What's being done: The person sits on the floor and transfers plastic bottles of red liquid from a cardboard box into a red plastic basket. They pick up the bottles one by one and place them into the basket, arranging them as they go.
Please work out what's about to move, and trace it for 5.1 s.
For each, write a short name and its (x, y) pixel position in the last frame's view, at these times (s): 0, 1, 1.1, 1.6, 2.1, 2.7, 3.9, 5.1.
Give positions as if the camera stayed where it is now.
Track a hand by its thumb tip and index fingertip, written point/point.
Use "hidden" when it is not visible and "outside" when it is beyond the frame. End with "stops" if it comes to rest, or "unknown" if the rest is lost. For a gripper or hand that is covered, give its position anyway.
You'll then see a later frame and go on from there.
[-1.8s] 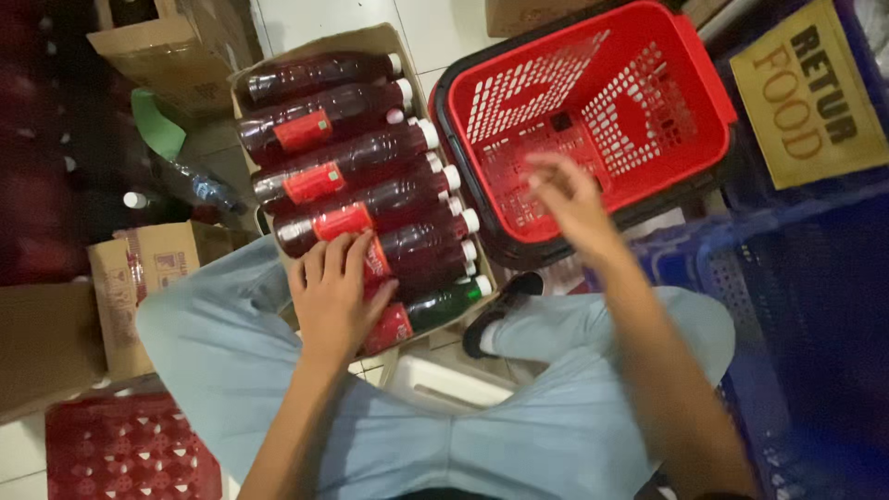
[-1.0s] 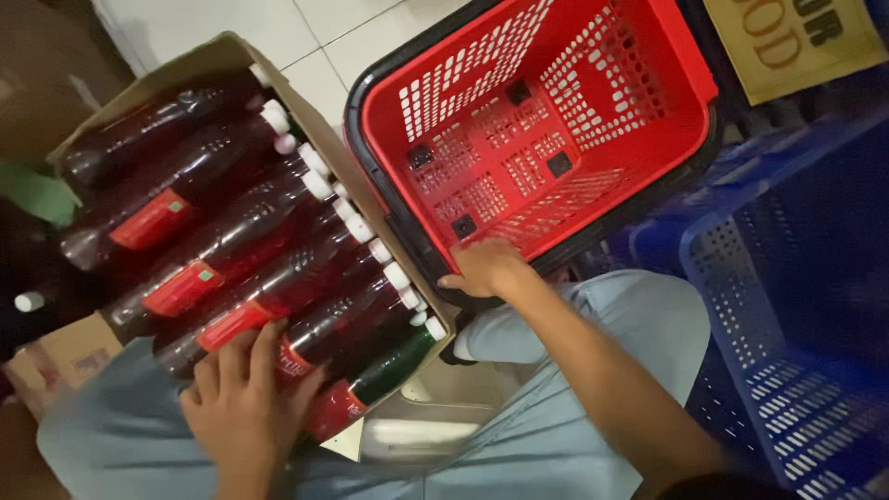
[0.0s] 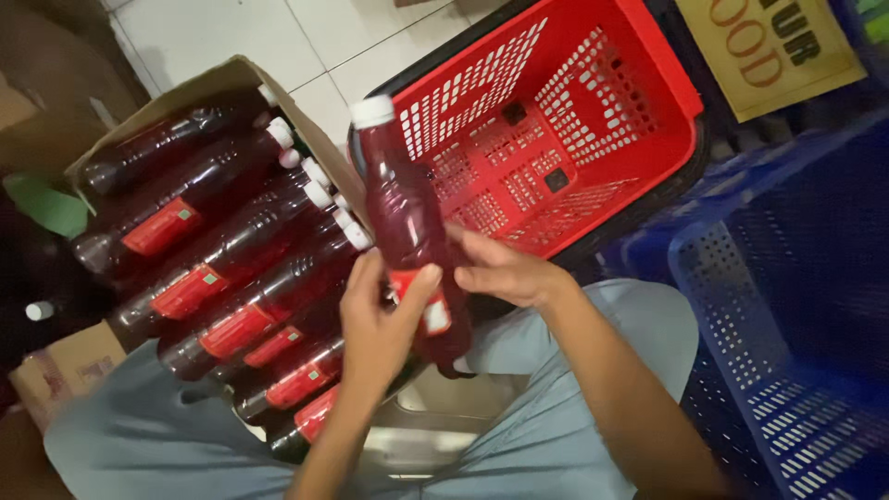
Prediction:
red syrup bottle with white cap: (414, 239) (465, 191) (457, 194) (435, 223) (436, 224) hidden hidden (432, 213)
red syrup bottle with white cap: (261, 308) (261, 308) (261, 308) (261, 308) (261, 308) (261, 308) (377, 296) (472, 178)
left hand: (434, 282)/(414, 252) (466, 305)/(470, 276) (470, 316)/(472, 278) (470, 290)/(466, 266) (468, 291)/(468, 270) (430, 325)/(429, 285) (368, 397)/(333, 353) unknown
right hand: (446, 282)/(421, 226) (449, 213)/(471, 192) (449, 217)/(467, 196) (432, 243)/(441, 223) (441, 243)/(438, 220) (434, 205)/(431, 178) (382, 325)/(402, 272) (452, 185)/(478, 172)

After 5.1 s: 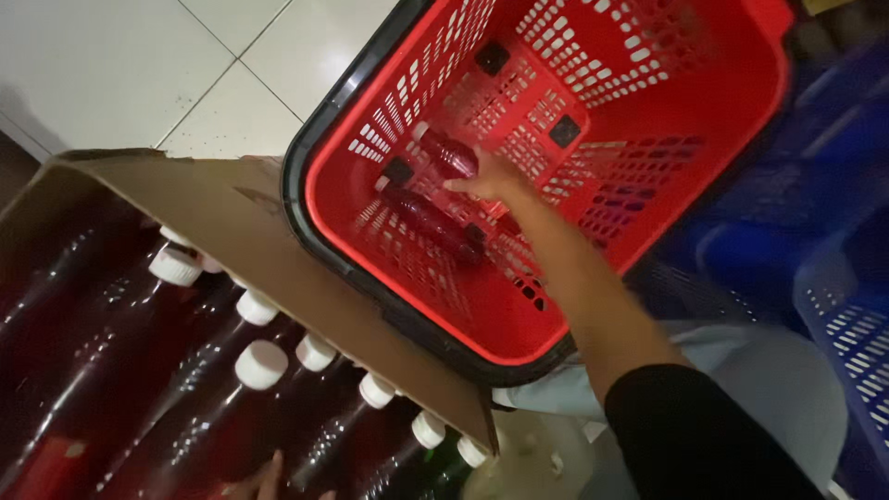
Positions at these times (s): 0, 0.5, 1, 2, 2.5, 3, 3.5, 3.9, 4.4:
red syrup bottle with white cap: (469, 172) (438, 195) (439, 193) hidden hidden (448, 199) stops
red syrup bottle with white cap: (178, 444) (178, 444) (178, 444) (173, 451) outside (535, 318) (505, 161) (483, 172) (469, 172)
right hand: (446, 193)/(474, 160) (423, 211)/(445, 187) (440, 211)/(440, 190) outside outside (538, 431)/(527, 352) (503, 214)/(514, 132) (480, 198)/(487, 164) (471, 220)/(482, 163)

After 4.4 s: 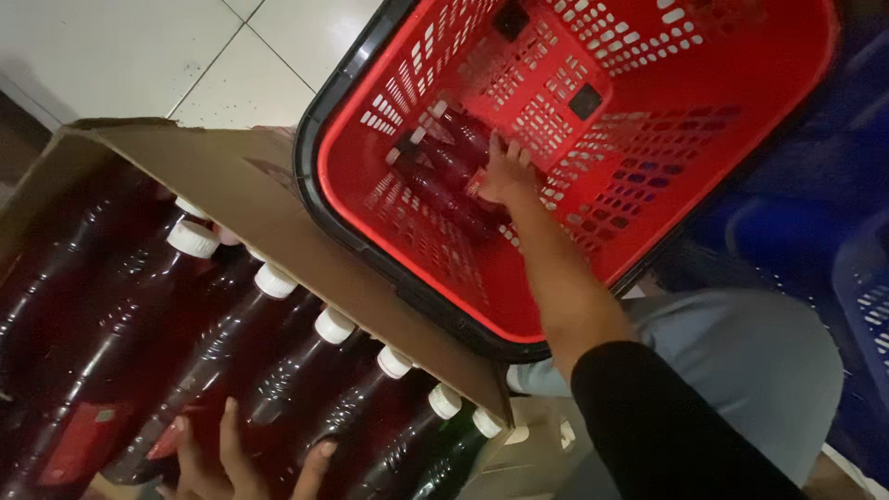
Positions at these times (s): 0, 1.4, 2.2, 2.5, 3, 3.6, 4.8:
red syrup bottle with white cap: (104, 382) (115, 344) (239, 360) (478, 297) (556, 251) (557, 82) (507, 116)
left hand: (330, 446)/(230, 411) (119, 466)/outside outside/(238, 480) outside/(484, 474) (339, 472)/(270, 447) (292, 389)/(187, 322) (287, 382)/(178, 314)
right hand: (485, 198)/(497, 139) (519, 360)/(467, 289) (478, 438)/(406, 341) (514, 398)/(492, 358) (547, 354)/(544, 274) (533, 117)/(557, 54) (519, 147)/(518, 90)

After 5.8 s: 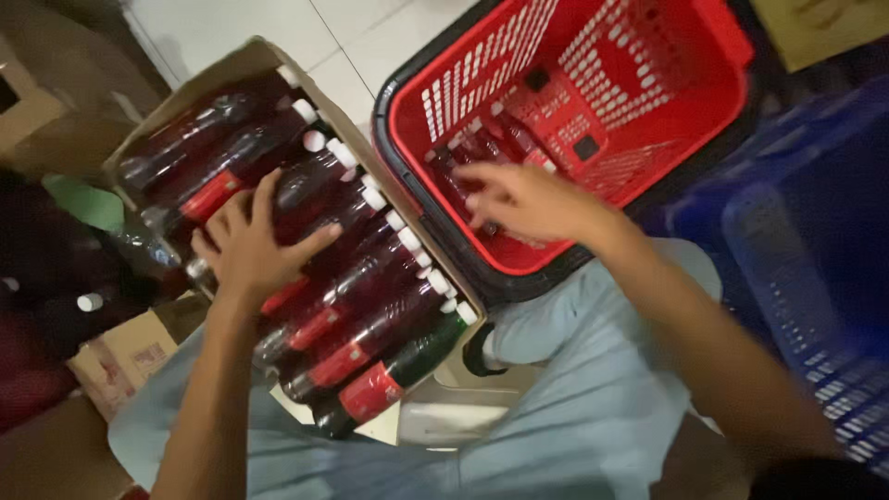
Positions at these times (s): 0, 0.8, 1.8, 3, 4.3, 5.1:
green syrup bottle with white cap: (392, 375) (392, 375) (386, 374) (385, 374) (542, 192) (548, 133)
left hand: (339, 236)/(277, 177) (396, 412)/(379, 379) (417, 362)/(412, 340) (446, 391)/(414, 344) (402, 367)/(392, 317) unknown
right hand: (474, 214)/(451, 183) (544, 222)/(539, 186) (559, 233)/(548, 191) (580, 229)/(560, 180) (566, 240)/(551, 207) (541, 155)/(570, 136)

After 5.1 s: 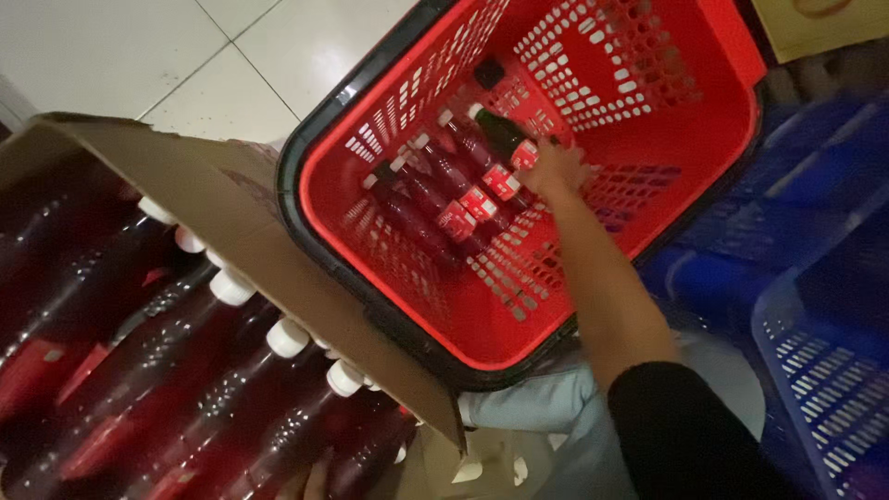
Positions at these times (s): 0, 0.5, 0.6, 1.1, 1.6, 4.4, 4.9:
green syrup bottle with white cap: (517, 150) (507, 139) (507, 135) stops
red syrup bottle with white cap: (368, 456) (368, 456) (368, 456) (368, 456) (340, 477) (539, 123) (539, 108)
right hand: (511, 179)/(543, 151) (524, 197)/(531, 142) (525, 203)/(526, 151) (504, 235)/(498, 211) (479, 441)/(442, 392) (531, 144)/(548, 102) (508, 172)/(533, 134)

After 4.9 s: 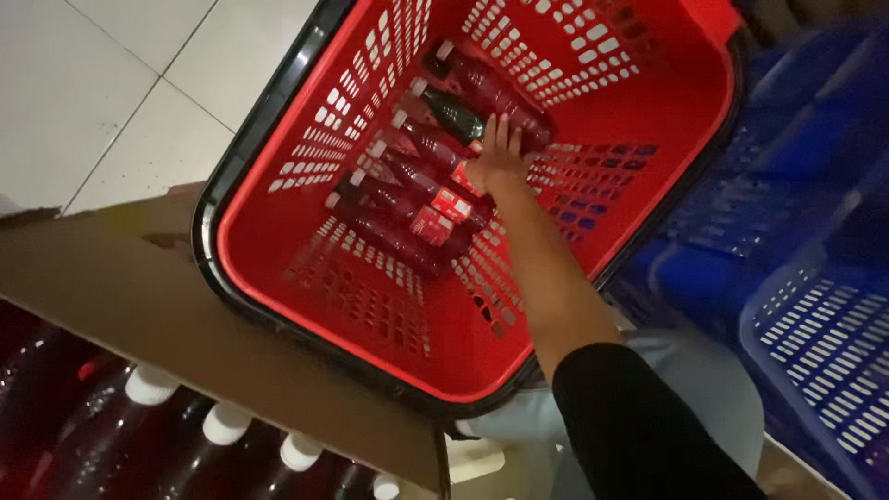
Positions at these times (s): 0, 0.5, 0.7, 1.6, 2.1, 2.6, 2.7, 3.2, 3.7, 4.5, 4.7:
red syrup bottle with white cap: hidden hidden hidden outside outside outside outside (378, 403) (435, 286) (397, 242) (383, 242)
right hand: (473, 172)/(494, 125) (497, 193)/(507, 196) (481, 217)/(481, 198) (414, 435)/(395, 378) outside outside outside (391, 456)/(347, 455) (407, 315)/(413, 280) (378, 280)/(401, 224) (371, 284)/(394, 230)

